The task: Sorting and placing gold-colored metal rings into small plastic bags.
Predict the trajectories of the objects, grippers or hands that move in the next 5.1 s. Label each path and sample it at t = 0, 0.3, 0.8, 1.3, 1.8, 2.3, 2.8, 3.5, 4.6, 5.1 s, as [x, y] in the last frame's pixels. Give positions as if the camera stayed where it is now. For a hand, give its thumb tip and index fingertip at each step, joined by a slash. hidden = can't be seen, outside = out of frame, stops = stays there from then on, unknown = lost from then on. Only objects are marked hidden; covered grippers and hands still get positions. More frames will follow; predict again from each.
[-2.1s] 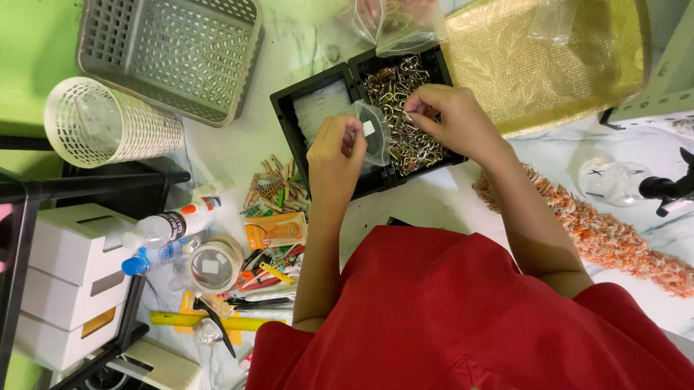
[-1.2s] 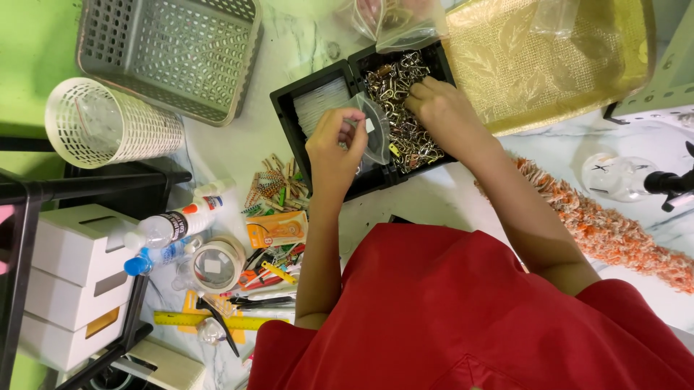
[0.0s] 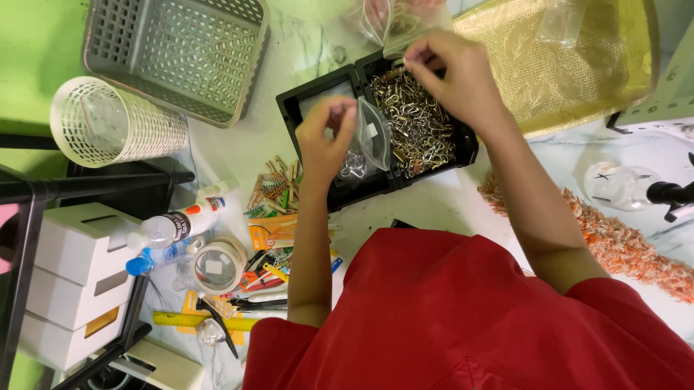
tangled bunch of silver clasps: hidden hidden hidden hidden hidden hidden hidden [383, 111] [364, 128] [364, 128]
left hand: [351, 109]/[351, 103] [360, 28]/[365, 5] [366, 22]/[366, 19] [373, 49]/[374, 41] [363, 127]/[351, 79] [359, 122]/[357, 91] [357, 121]/[360, 95] [359, 121]/[364, 101] [352, 122]/[354, 117] [341, 41]/[340, 27]
right hand: [410, 63]/[411, 57] [386, 2]/[394, 1] [421, 111]/[410, 101] [414, 102]/[414, 93] [390, 122]/[387, 110] [411, 119]/[408, 105] [404, 108]/[404, 99] [397, 101]/[390, 92] [414, 128]/[412, 113] [397, 80]/[400, 69]

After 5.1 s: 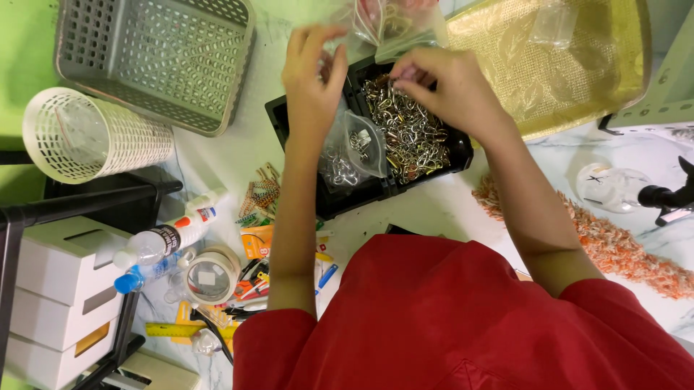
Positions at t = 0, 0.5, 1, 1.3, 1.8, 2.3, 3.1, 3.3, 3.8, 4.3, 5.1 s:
clear zip bag of copper-colored rings: [388, 21] [378, 12] [390, 11] [392, 10] [393, 11] [386, 2] [388, 15] [388, 15] [388, 15] [388, 15] [394, 14]
left hand: [338, 48]/[337, 34] [358, 19]/[360, 18] [358, 32]/[358, 28] [361, 31]/[359, 27] [360, 37]/[361, 30] [358, 38]/[359, 31] [354, 42]/[360, 17] [350, 73]/[335, 80] [352, 132]/[339, 142] [368, 82]/[352, 90] [365, 41]/[367, 0]
right hand: [396, 88]/[399, 76] [387, 4]/outside [389, 103]/[385, 98] [388, 107]/[388, 94] [395, 71]/[392, 64] [377, 46]/[381, 37] [393, 105]/[392, 97] [384, 131]/[383, 124] [368, 165]/[367, 159] [406, 112]/[402, 103] [395, 95]/[399, 91]

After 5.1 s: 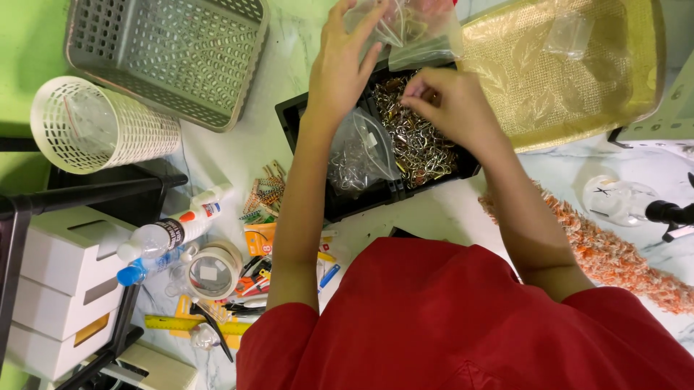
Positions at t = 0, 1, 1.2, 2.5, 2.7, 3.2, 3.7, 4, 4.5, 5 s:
clear zip bag of copper-colored rings: [408, 21] [409, 21] [408, 21] [403, 21] [403, 20] [403, 20] [391, 23] [405, 21] stops
left hand: [376, 46]/[381, 5] [369, 47]/[365, 40] stops
right hand: [405, 101]/[409, 97] [394, 94]/[394, 87] [412, 100]/[401, 93] [399, 97]/[400, 88] [386, 98]/[390, 89] [398, 80]/[400, 77] [394, 30]/[404, 21] [392, 114]/[388, 107] [400, 83]/[403, 78] [378, 121]/[378, 112]

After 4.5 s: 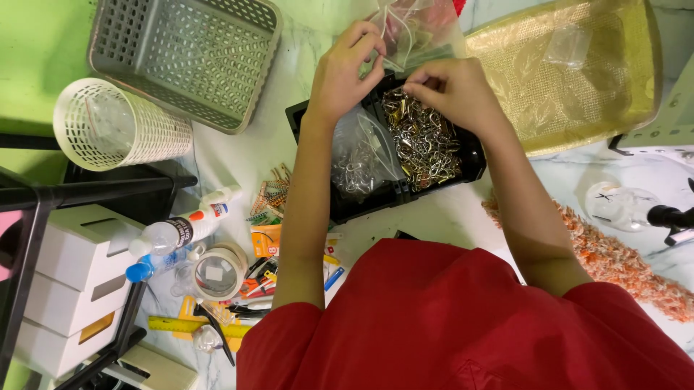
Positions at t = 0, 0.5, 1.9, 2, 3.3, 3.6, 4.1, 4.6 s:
right hand: [408, 90]/[411, 86] [387, 125]/[387, 118] [401, 131]/[407, 125] [396, 136]/[400, 128] [422, 136]/[420, 131] [417, 125]/[414, 117] [391, 132]/[389, 128] [392, 122]/[393, 116]

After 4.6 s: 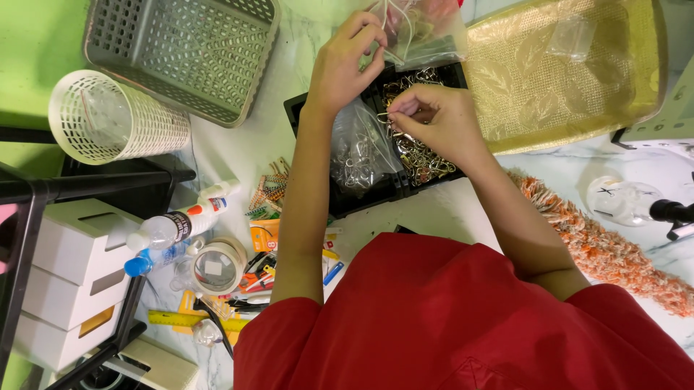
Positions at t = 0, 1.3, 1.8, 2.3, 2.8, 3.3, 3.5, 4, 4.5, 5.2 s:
clear zip bag of silver clasps with white label: [362, 147] [379, 151] [391, 149] [382, 151] [382, 151] [382, 151] [389, 147] [380, 144] [377, 146] [380, 151]
clear zip bag of copper-colored rings: [414, 22] [429, 32] [429, 32] [429, 32] [402, 14] [410, 15] stops
small cluster of silver clasps: hidden hidden hidden hidden hidden hidden hidden [387, 112] [373, 121] hidden
left hand: [383, 51]/[378, 42] [375, 146]/[382, 137] [396, 143]/[396, 140] [394, 113]/[396, 110] [390, 39]/[390, 37] [383, 83]/[384, 77] [382, 130]/[396, 116] [370, 138]/[372, 136] [367, 146]/[366, 141] [370, 153]/[375, 148]
right hand: [392, 116]/[393, 109] [426, 132]/[424, 124] [424, 136]/[421, 129] [420, 101]/[427, 93] [414, 16]/[427, 1] [444, 100]/[436, 96] [438, 106]/[437, 103] [404, 102]/[403, 95] [385, 106]/[382, 102] [413, 118]/[413, 115]

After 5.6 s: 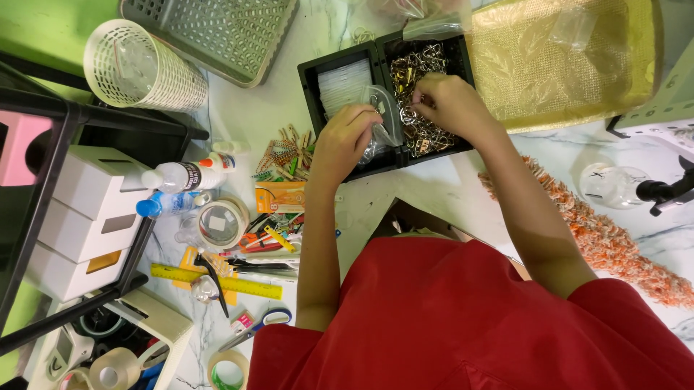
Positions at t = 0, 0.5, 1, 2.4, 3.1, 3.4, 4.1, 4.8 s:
clear zip bag of silver clasps with white label: [381, 122] [393, 129] stops
small clear zip bag of gold rings: [433, 27] [433, 27] outside [449, 16] [449, 15] [447, 12] [464, 12] [435, 14]
left hand: [370, 128]/[376, 120] [416, 62]/[418, 45] outside [420, 43]/[431, 28] [426, 40]/[437, 23] [426, 39]/[436, 14] [442, 50]/[449, 31] [418, 4]/outside
right hand: [414, 109]/[419, 102] [438, 90]/[441, 68] [462, 45]/[470, 32] [424, 101]/[426, 95] [455, 92]/[454, 92] [466, 35]/[470, 30] [524, 43]/[530, 26] outside

